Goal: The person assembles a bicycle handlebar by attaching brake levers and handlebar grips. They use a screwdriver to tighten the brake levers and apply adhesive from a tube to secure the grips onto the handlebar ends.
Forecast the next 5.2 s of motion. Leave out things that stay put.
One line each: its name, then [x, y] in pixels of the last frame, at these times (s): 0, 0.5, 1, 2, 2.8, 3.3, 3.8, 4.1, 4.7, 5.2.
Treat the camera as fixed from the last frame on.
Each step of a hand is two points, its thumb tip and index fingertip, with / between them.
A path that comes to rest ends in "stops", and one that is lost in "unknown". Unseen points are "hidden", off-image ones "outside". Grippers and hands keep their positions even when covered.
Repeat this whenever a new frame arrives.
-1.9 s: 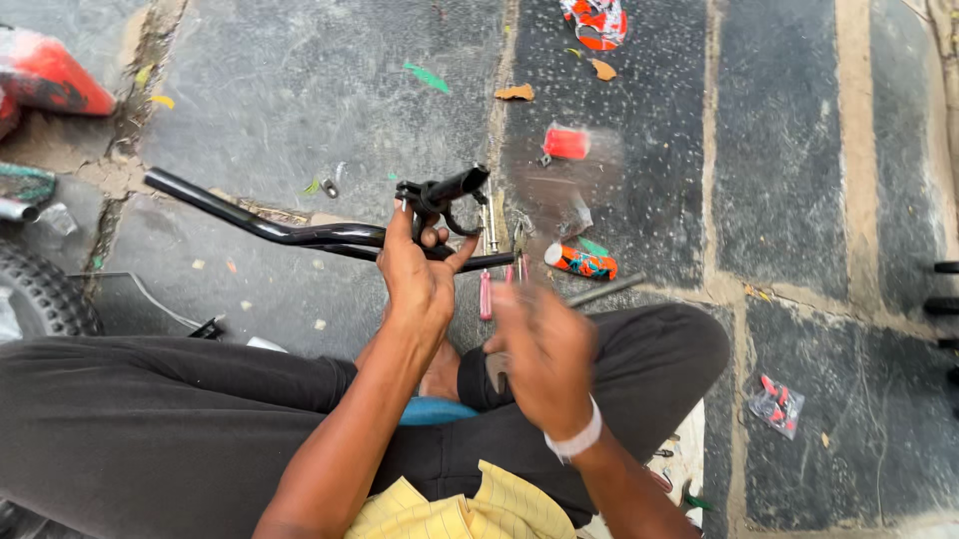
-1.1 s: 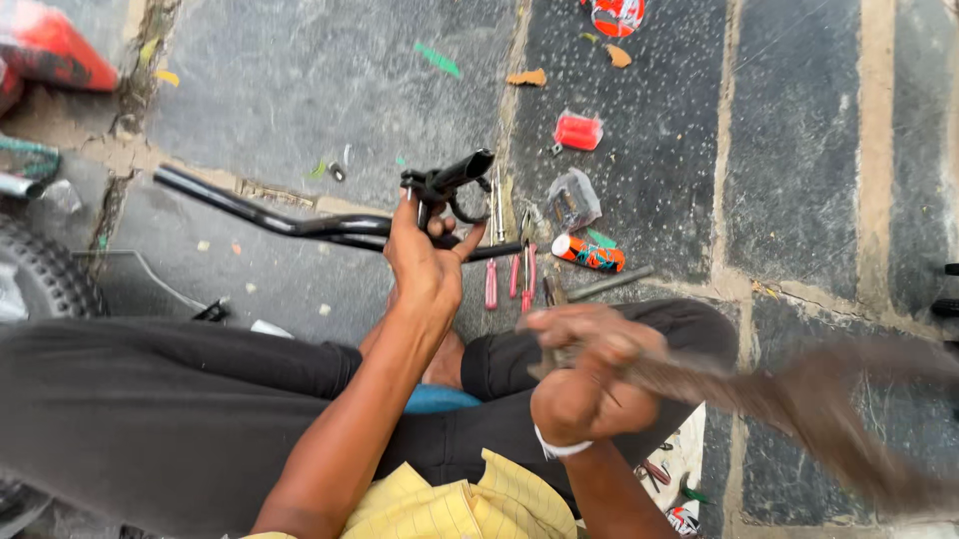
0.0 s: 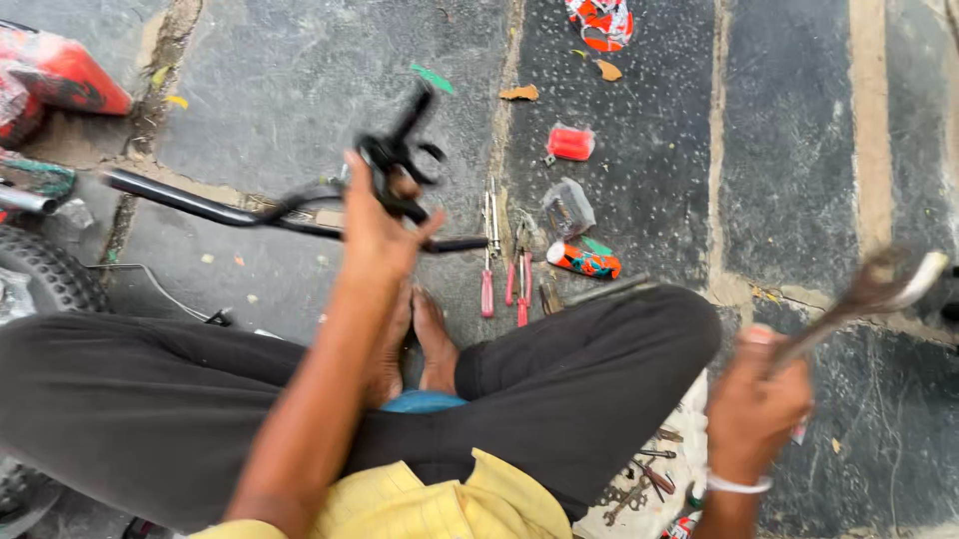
black bicycle handlebar with stem: [322, 210] [258, 76] [390, 140] [428, 179] [428, 179] [445, 187] [454, 198] [453, 196] [451, 197] [444, 195]
large metal wrench: [836, 311] [694, 335] [619, 347] stops
long silver stem bolt: [494, 219] [494, 219] [494, 219] [440, 168] [435, 158] [445, 168] [452, 184] [452, 186] [452, 191] [445, 187]
small metal wedge nut: [339, 172] [339, 172] [339, 172] hidden [263, 128] [366, 155] [375, 178] [375, 171] stops
left hand: [347, 155]/[391, 165] [414, 231]/[395, 225] [357, 130]/[372, 148] [327, 173]/[311, 174] [274, 137]/[268, 140] [370, 161]/[368, 165] [365, 182]/[369, 190] [370, 175]/[375, 184] [368, 172]/[372, 180] [361, 174]/[366, 182]
right hand: [742, 343]/[729, 359] [600, 364]/[605, 380] [514, 247]/[519, 250] [471, 195]/[467, 191] [467, 175]/[462, 173] [457, 186]/[454, 174] [461, 200]/[460, 198] [461, 200]/[462, 201] [462, 217]/[453, 222] [462, 213]/[451, 210]

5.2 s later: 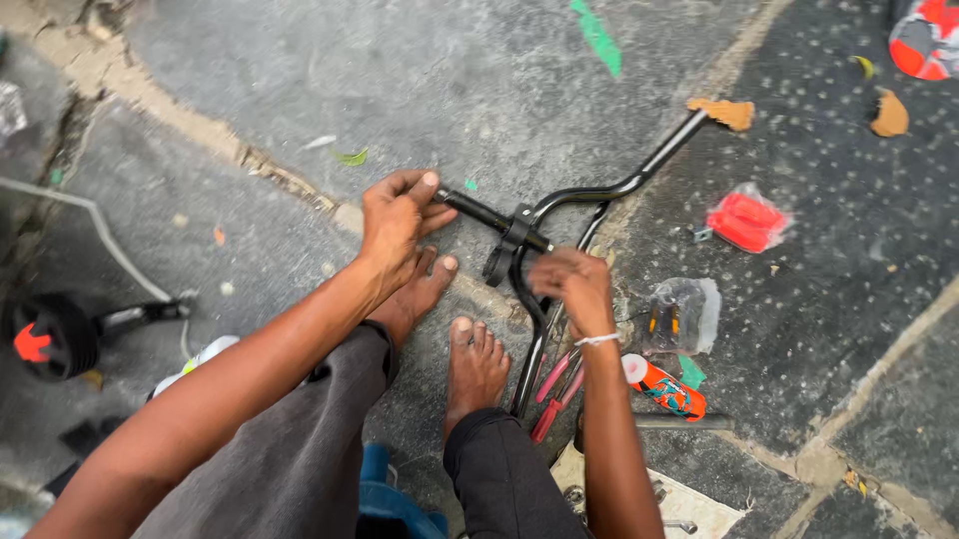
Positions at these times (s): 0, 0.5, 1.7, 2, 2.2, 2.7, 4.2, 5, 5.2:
black bicycle handlebar with stem: [548, 213] [546, 221] [541, 223] [543, 221] [542, 223] [543, 222] outside [384, 427] [410, 404]
long silver stem bolt: [550, 249] [547, 257] [540, 260] [542, 258] [541, 259] [541, 258] outside [397, 439] [418, 420]
orange and teal printed pad cover: [670, 391] [670, 391] [670, 391] [670, 391] [670, 391] [670, 391] hidden [689, 299] [715, 342]
left hand: [431, 177]/[438, 176] [428, 182]/[436, 183] [427, 186]/[432, 190] [426, 186]/[434, 189] [427, 186]/[433, 188] [426, 184]/[433, 187] outside [348, 368]/[365, 374] [408, 372]/[400, 350]
right hand: [557, 277]/[544, 253] [571, 259]/[564, 246] [549, 265]/[558, 246] [555, 253]/[549, 253] [545, 264]/[552, 251] [546, 258]/[541, 257] outside [689, 324]/[732, 310] [672, 323]/[692, 312]

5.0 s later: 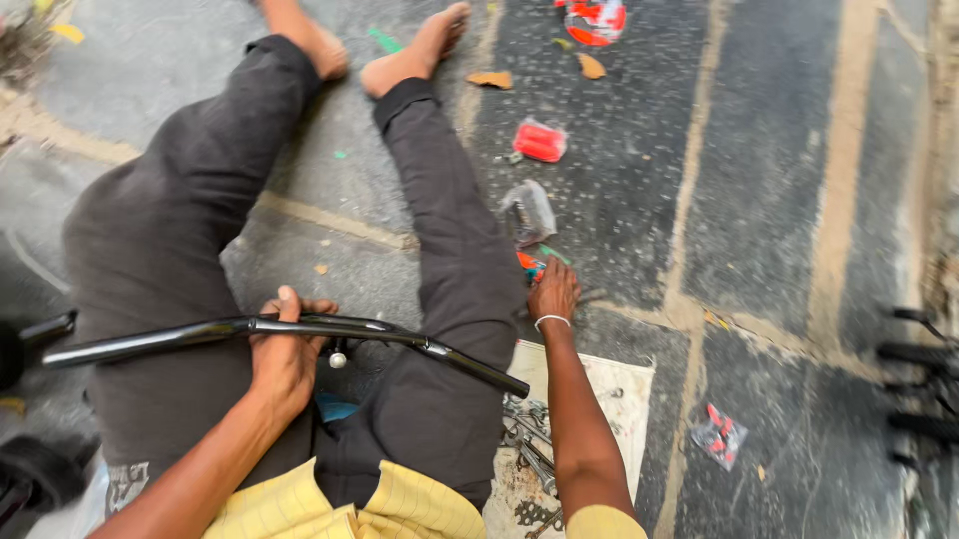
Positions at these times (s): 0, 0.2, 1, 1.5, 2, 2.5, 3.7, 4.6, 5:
black bicycle handlebar with stem: [322, 328] [340, 325] [343, 325] [310, 351] [358, 335] stops
orange and teal printed pad cover: [530, 266] [564, 292] [390, 328] [389, 394] [379, 401] [373, 445] [382, 470] [334, 509] outside
white foam tube: hidden hidden [376, 352] [330, 394] [334, 349] [356, 377] [382, 391] [367, 504] [413, 433]
left hand: [287, 292]/[301, 307] [334, 307]/[325, 304] [363, 347]/[399, 337] [283, 357]/[387, 376] [369, 398]/[377, 377] [392, 436]/[389, 398] [399, 476]/[404, 420] [304, 359]/[399, 376] [382, 483]/[402, 404]
right hand: [538, 280]/[553, 257] [529, 288]/[538, 277] [392, 441]/[428, 402] [387, 449]/[409, 397] [413, 458]/[411, 423] [457, 421]/[450, 425] [424, 457]/[422, 449] outside/[364, 477] [390, 458]/[445, 424]

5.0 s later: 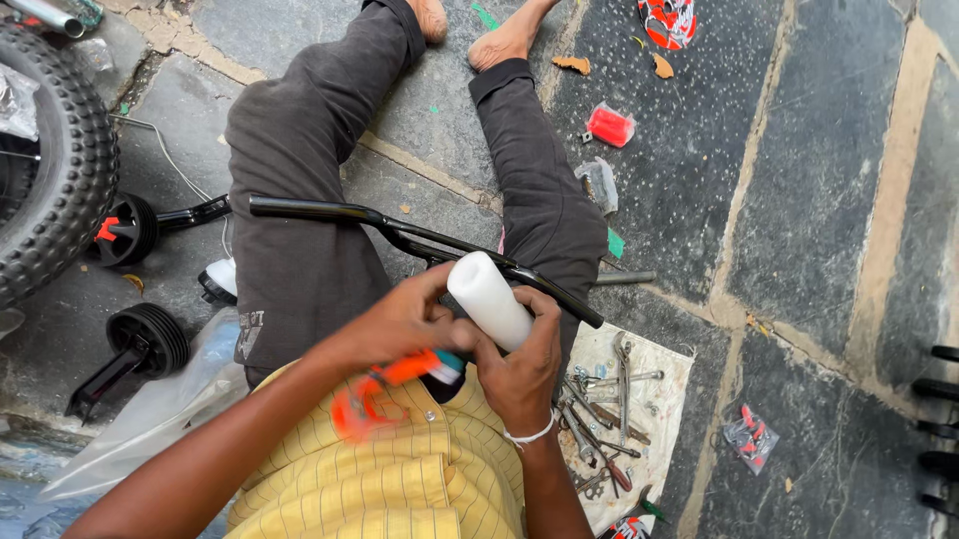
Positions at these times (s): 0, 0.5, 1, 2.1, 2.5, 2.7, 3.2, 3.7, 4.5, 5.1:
orange and teal printed pad cover: [387, 386] [394, 376] [404, 384] [393, 382] [388, 402] [359, 421] [334, 425] stops
white foam tube: [490, 301] [483, 300] [473, 300] [474, 311] [488, 326] [476, 379] [444, 420] [446, 420] [462, 425] [461, 422]
left hand: [465, 329]/[481, 283] [464, 313]/[485, 278] [475, 318]/[483, 272] [471, 336]/[491, 294] [473, 366]/[481, 332] [454, 412]/[471, 365] [414, 508]/[445, 432] [406, 504]/[439, 464] [409, 510]/[424, 482] [404, 505]/[417, 480]
right hand: [467, 323]/[518, 296] [471, 329]/[501, 282] [465, 320]/[491, 284] [473, 337]/[489, 303] [481, 371]/[482, 319] [472, 392]/[487, 349] [469, 458]/[460, 404] [460, 481]/[463, 424] [451, 493]/[459, 444] [457, 520]/[463, 461]

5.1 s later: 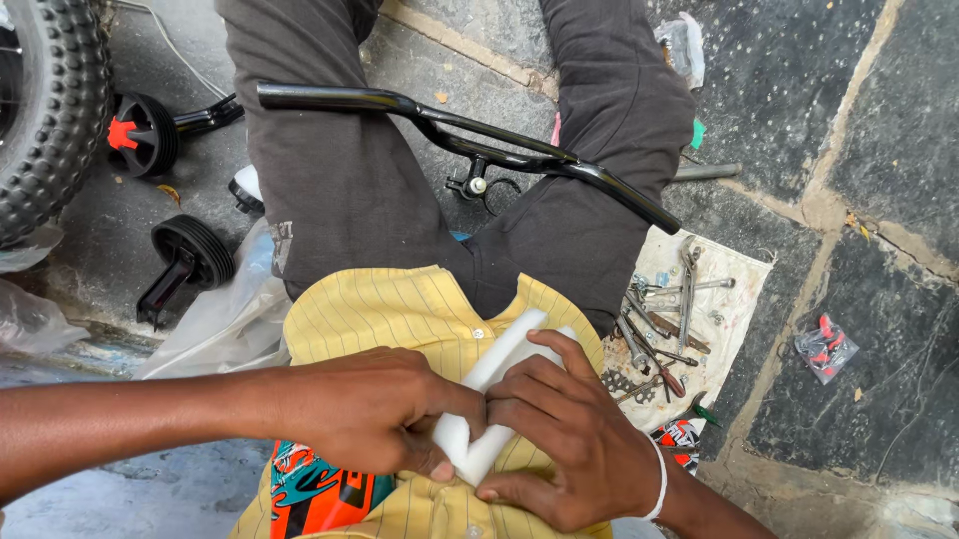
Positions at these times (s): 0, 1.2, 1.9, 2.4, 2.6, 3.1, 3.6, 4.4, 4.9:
orange and teal printed pad cover: [322, 490] [471, 244] [458, 229] [472, 221] [508, 196] [513, 185] [533, 132] [494, 150] [501, 155]
white foam tube: [498, 392] [485, 134] [488, 132] [444, 118] [444, 118] [444, 118] [444, 118] [444, 130] [489, 157]
left hand: [435, 476]/[449, 446] [467, 136]/[464, 141] [434, 115]/[470, 148] [422, 104]/[452, 129] [463, 169]/[495, 152] [473, 141]/[452, 144] [503, 181]/[508, 186] [489, 162]/[493, 167] [483, 184]/[483, 178]
right hand: [493, 492]/[499, 430] [503, 153]/[513, 119] [503, 163]/[518, 122] [504, 232]/[495, 186] [563, 195]/[564, 159] [599, 181]/[596, 176] [623, 55]/[645, 12] [500, 134]/[496, 106] [498, 110]/[495, 127]

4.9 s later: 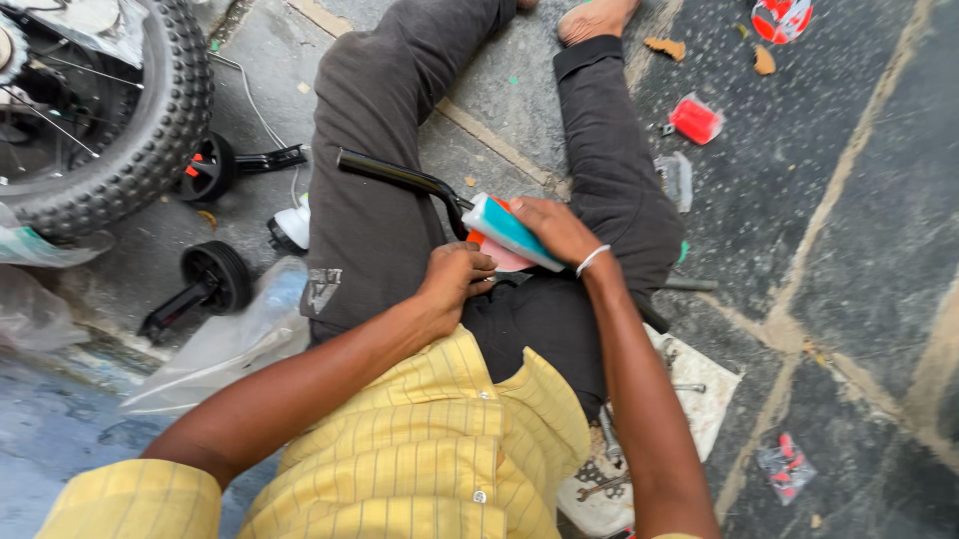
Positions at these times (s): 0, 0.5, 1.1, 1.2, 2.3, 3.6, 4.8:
black bicycle handlebar with stem: [502, 235] [505, 232] [489, 226] [485, 228] stops
orange and teal printed pad cover: [509, 235] [515, 233] [492, 225] [485, 226] [493, 235] [486, 233] [480, 231]
white foam tube: [499, 235] [510, 233] [465, 189] [468, 193] [500, 230] hidden hidden
left hand: [487, 257]/[487, 253] [483, 242]/[484, 251] [473, 245]/[467, 236] [477, 242]/[477, 237] [485, 215]/[485, 211] [501, 234]/[499, 232] [468, 213]/[474, 201]
right hand: [510, 201]/[503, 214] [512, 186]/[498, 213] [518, 231]/[510, 199] [514, 240]/[510, 204] [521, 224]/[508, 229] [516, 245]/[517, 226] [489, 219]/[489, 201]

